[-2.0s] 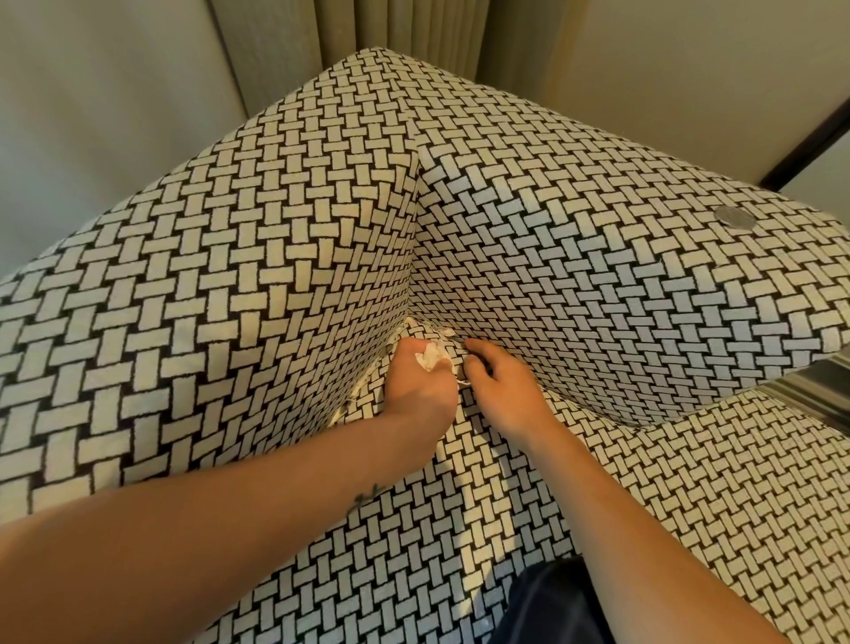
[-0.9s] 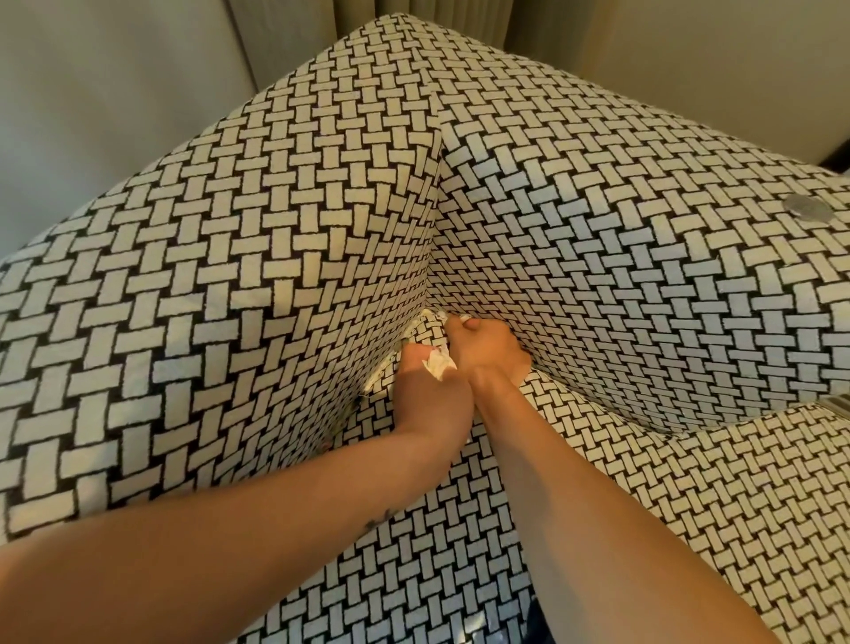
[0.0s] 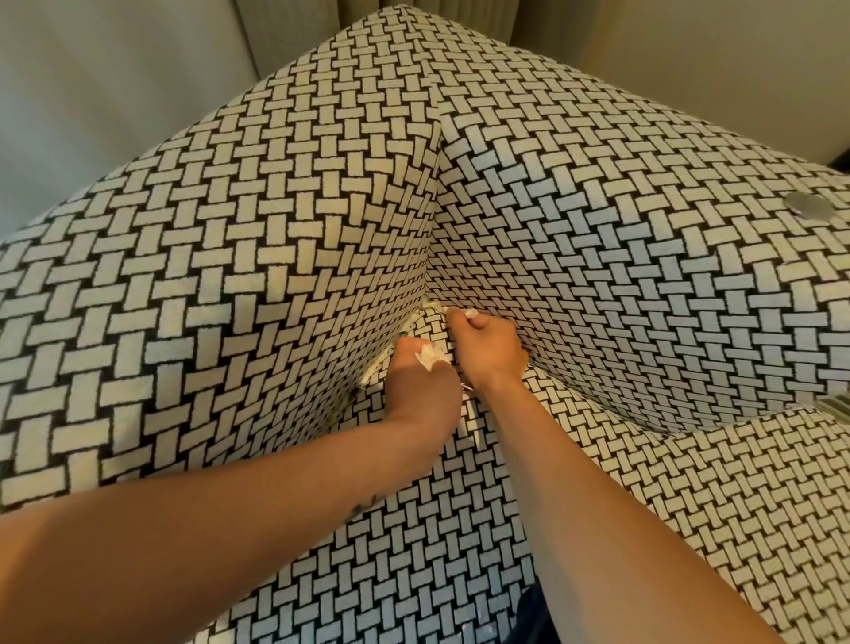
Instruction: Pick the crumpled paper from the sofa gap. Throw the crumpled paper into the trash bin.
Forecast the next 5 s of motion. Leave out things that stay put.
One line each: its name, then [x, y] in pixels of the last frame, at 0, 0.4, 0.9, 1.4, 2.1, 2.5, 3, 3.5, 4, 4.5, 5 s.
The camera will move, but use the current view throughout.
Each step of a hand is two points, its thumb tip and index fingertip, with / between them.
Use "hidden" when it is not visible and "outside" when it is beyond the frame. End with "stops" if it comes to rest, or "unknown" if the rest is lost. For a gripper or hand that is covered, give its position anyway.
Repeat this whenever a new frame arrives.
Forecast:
crumpled white paper bunch: [430, 355] [430, 361] [428, 357] [460, 345] [441, 350] [469, 385] [592, 433] outside outside outside outside
left hand: [434, 365]/[442, 348] [431, 370]/[438, 353] [434, 363]/[440, 352] [437, 337]/[448, 342] [434, 359]/[459, 331] [457, 344]/[487, 356] [601, 410]/[619, 396] outside outside outside outside
right hand: [455, 307]/[451, 343] [443, 297]/[447, 334] [443, 307]/[436, 325] [477, 346]/[460, 345] [456, 372]/[468, 378] [466, 395]/[466, 347] [607, 431]/[607, 383] outside outside outside outside

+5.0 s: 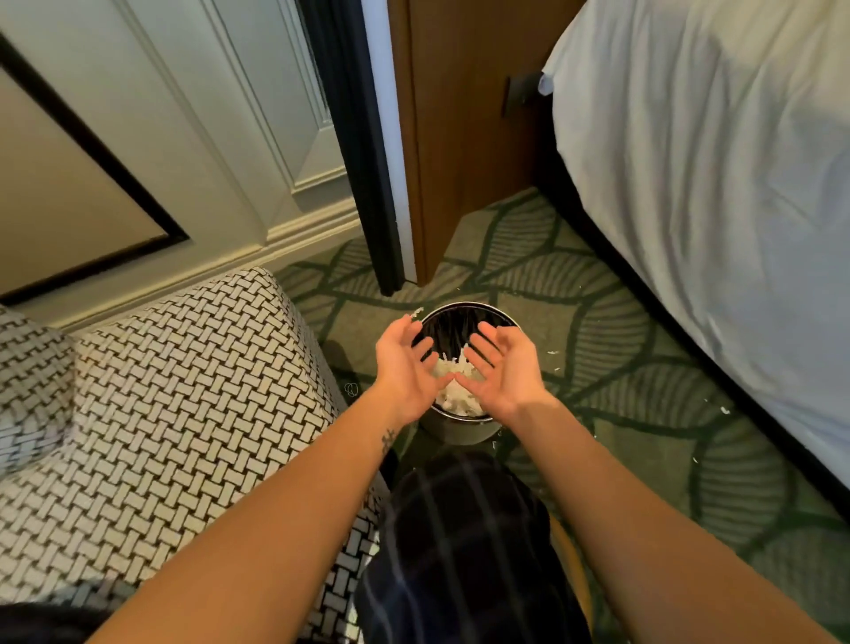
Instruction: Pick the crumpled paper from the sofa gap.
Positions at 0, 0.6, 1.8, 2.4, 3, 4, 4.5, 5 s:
left hand: [415, 320]/[428, 324] [74, 373]/[170, 345] outside outside outside outside outside outside
right hand: [490, 335]/[472, 327] [255, 334]/[230, 331] outside outside outside outside outside outside

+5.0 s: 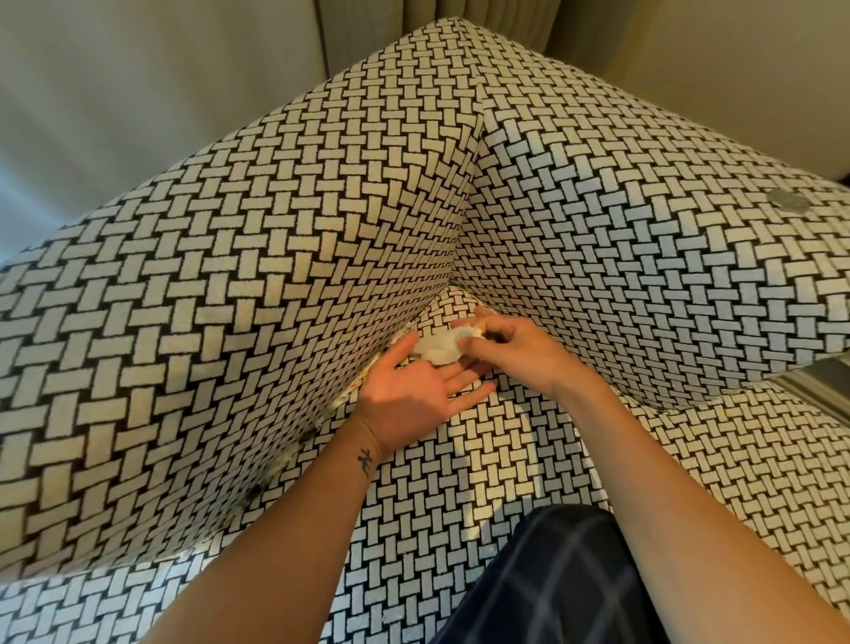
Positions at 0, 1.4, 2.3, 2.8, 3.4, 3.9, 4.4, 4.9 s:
crumpled white paper: [445, 344] [551, 384] [722, 275] [726, 259] [710, 308] outside outside outside
silver coin: hidden hidden [772, 250] [778, 217] [789, 214] stops
left hand: [427, 336]/[475, 348] [546, 365]/[577, 371] [715, 234]/[749, 249] [714, 239]/[768, 222] [715, 291]/[750, 278] outside outside outside
right hand: [461, 343]/[454, 344] [554, 372]/[542, 370] [807, 245]/[772, 247] [809, 202]/[788, 193] [830, 251]/[829, 217] outside outside outside

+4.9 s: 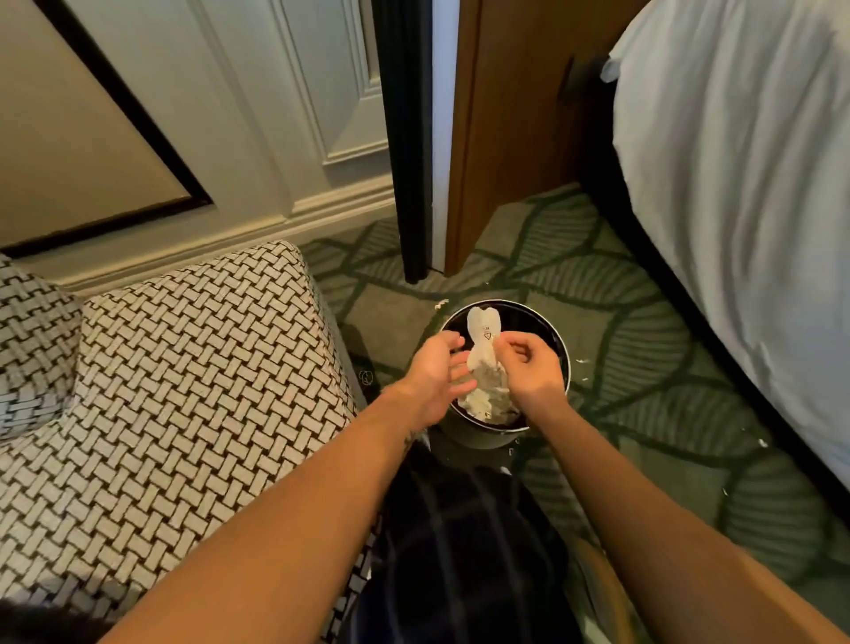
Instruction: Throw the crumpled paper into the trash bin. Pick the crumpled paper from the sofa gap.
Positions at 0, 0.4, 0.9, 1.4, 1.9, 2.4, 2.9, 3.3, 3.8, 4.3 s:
crumpled white paper: [485, 340] [478, 387] hidden hidden hidden hidden hidden hidden hidden hidden
left hand: [458, 341]/[471, 346] [449, 351]/[458, 351] [266, 331]/[328, 330] outside outside outside outside outside outside outside
right hand: [499, 344]/[500, 342] [488, 353]/[480, 345] [311, 355]/[287, 340] outside outside outside outside outside outside outside

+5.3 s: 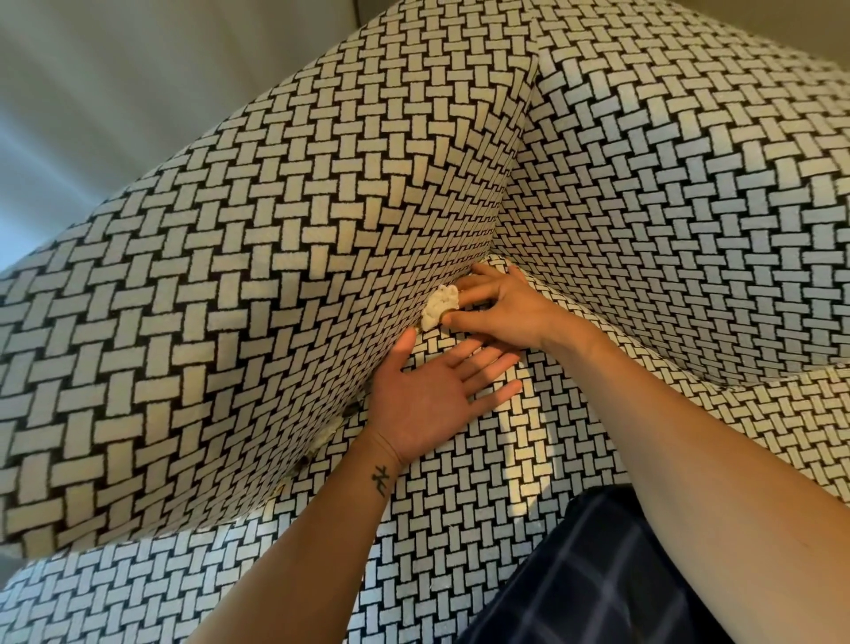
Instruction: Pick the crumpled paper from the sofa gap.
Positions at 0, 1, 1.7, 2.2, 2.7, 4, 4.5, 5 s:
crumpled paper with floss picks: [440, 305] [459, 317] [454, 332] [452, 366] [471, 359] outside outside outside
left hand: [428, 332]/[493, 355] [438, 333]/[486, 349] [435, 331]/[480, 344] [454, 342]/[495, 353] [447, 337]/[486, 336] outside outside outside
right hand: [443, 318]/[441, 313] [492, 344]/[475, 330] [474, 331]/[446, 312] [468, 362]/[441, 352] [500, 362]/[475, 317] outside outside outside

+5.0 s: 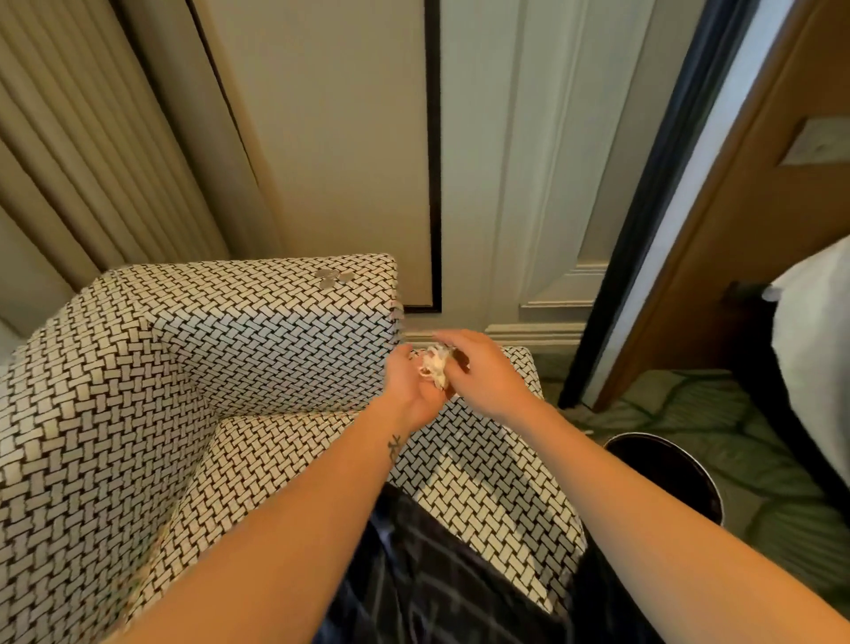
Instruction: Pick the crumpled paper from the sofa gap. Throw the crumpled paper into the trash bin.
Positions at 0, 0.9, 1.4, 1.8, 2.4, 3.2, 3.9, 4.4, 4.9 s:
crumpled paper with floss picks: [434, 365] [684, 450] [663, 507] hidden hidden hidden hidden hidden hidden
left hand: [414, 345]/[456, 347] [640, 413]/[650, 431] [614, 417]/[639, 437] [494, 380]/[524, 393] [229, 470]/[265, 463] [145, 532]/[235, 508] [161, 536]/[238, 518] [151, 534]/[237, 512] [151, 537]/[230, 515]
right hand: [445, 362]/[432, 334] [678, 448]/[674, 445] [634, 453]/[625, 437] [531, 397]/[521, 380] [248, 434]/[235, 427] [179, 510]/[172, 489] [167, 530]/[189, 519] [154, 522]/[176, 521] [165, 508]/[161, 507]

